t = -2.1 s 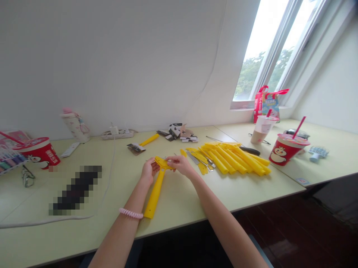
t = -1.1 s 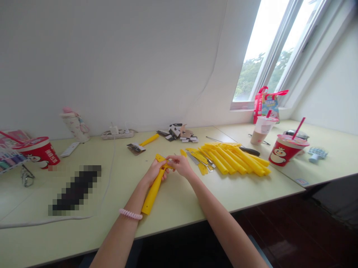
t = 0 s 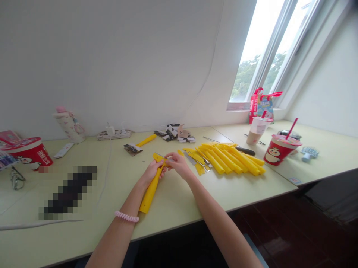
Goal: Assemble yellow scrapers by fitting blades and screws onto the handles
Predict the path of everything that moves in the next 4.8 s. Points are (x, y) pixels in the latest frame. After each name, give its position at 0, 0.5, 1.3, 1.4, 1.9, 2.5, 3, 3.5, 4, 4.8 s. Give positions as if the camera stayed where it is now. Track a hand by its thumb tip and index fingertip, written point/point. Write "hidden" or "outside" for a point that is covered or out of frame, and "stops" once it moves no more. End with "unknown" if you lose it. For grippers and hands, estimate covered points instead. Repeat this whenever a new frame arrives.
left hand: (165, 160)/(165, 164) (157, 156)/(157, 159) (160, 159)/(160, 161) (160, 160)/(161, 161) (164, 162)/(164, 163) (164, 163)/(164, 164) (157, 157)/(157, 158) (156, 158)/(156, 159) (156, 158)/(156, 159) (163, 162)/(162, 164)
right hand: (165, 161)/(165, 158) (176, 159)/(172, 159) (172, 162)/(169, 164) (173, 159)/(171, 160) (166, 163)/(166, 164) (168, 164)/(167, 163) (173, 158)/(170, 158) (168, 164)/(164, 163) (167, 165)/(164, 167) (173, 159)/(171, 160)

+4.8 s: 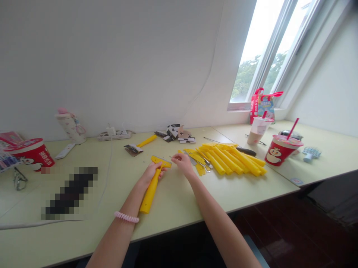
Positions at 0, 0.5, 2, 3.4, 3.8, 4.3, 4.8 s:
yellow scraper: (153, 184) (157, 190) (159, 183) (151, 168) (144, 165) (145, 167) (146, 168)
left hand: (163, 163)/(163, 164) (173, 169)/(175, 167) (172, 174)/(177, 166) (158, 160)/(158, 148) (149, 154)/(144, 146) (150, 157)/(149, 147) (153, 158)/(153, 148)
right hand: (173, 160)/(171, 161) (167, 164)/(166, 166) (176, 163)/(180, 165) (182, 149)/(176, 151) (175, 160)/(173, 160) (167, 163)/(166, 164) (172, 165)/(168, 166)

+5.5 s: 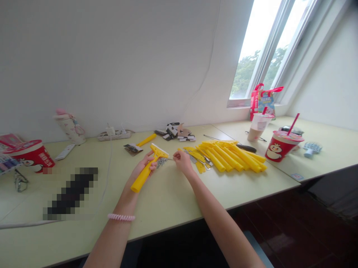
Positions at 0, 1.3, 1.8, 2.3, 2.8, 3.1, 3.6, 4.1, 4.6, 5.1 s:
small thin screwdriver: (173, 160) hidden (180, 160) (183, 148) (183, 147) (194, 153) (181, 151) (179, 153) stops
right hand: (175, 158)/(173, 158) (173, 156)/(171, 153) (184, 160)/(184, 160) (188, 143)/(187, 145) (189, 144)/(190, 148) (192, 161)/(189, 159) (186, 147)/(185, 149) (183, 150)/(182, 151) (183, 150)/(182, 152) (184, 153)/(184, 156)

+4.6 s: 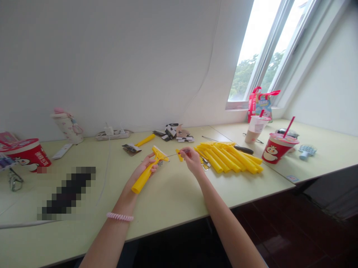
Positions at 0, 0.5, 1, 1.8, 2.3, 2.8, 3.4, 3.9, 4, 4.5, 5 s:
left hand: (156, 161)/(156, 151) (156, 163)/(157, 153) (157, 163)/(158, 153) (157, 164)/(158, 153) (157, 163)/(158, 153) (157, 163)/(158, 153) (157, 163)/(158, 153) (156, 162)/(157, 152) (155, 161)/(156, 152) (153, 159)/(152, 149) (148, 156)/(146, 145)
right hand: (181, 151)/(181, 152) (183, 154)/(182, 156) (183, 156)/(183, 156) (183, 156)/(183, 158) (182, 156)/(182, 157) (183, 156)/(183, 157) (181, 157)/(182, 158) (180, 158)/(181, 160) (179, 159)/(181, 160) (185, 153)/(184, 155) (176, 154)/(176, 155)

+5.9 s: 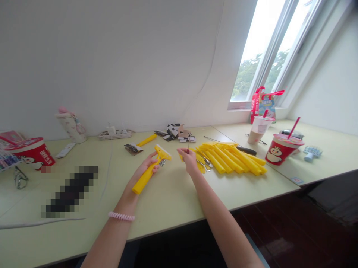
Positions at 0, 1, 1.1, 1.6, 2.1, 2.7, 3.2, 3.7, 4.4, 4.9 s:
yellow scraper: (149, 170) (155, 175) (155, 175) (156, 176) (155, 175) (155, 173) (152, 169) (153, 170) stops
small thin screwdriver: (189, 149) (175, 149) (175, 149) (176, 149) (174, 149) (172, 151) (182, 148) (176, 149) (174, 152) (177, 151)
left hand: (158, 161)/(158, 150) (165, 166)/(169, 156) (165, 167)/(169, 156) (166, 168)/(169, 158) (165, 168)/(168, 158) (163, 165)/(166, 155) (158, 160)/(156, 150) (160, 162)/(159, 152) (160, 162)/(159, 152) (162, 163)/(162, 153)
right hand: (177, 150)/(178, 151) (170, 156)/(172, 158) (170, 155)/(172, 158) (170, 157)/(172, 158) (170, 157)/(171, 158) (172, 155)/(171, 154) (186, 144)/(185, 146) (179, 149)/(177, 150) (176, 151)/(176, 153) (182, 148)/(181, 150)

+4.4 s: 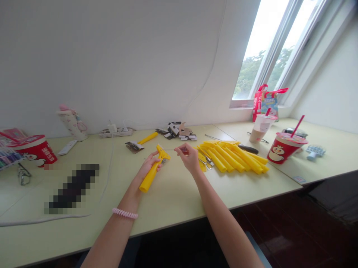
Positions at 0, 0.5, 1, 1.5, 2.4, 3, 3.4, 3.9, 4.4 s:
right hand: (177, 149)/(178, 151) (183, 146)/(182, 148) (184, 147)/(184, 148) (184, 146)/(185, 148) (184, 147)/(185, 148) (183, 148)/(184, 150) stops

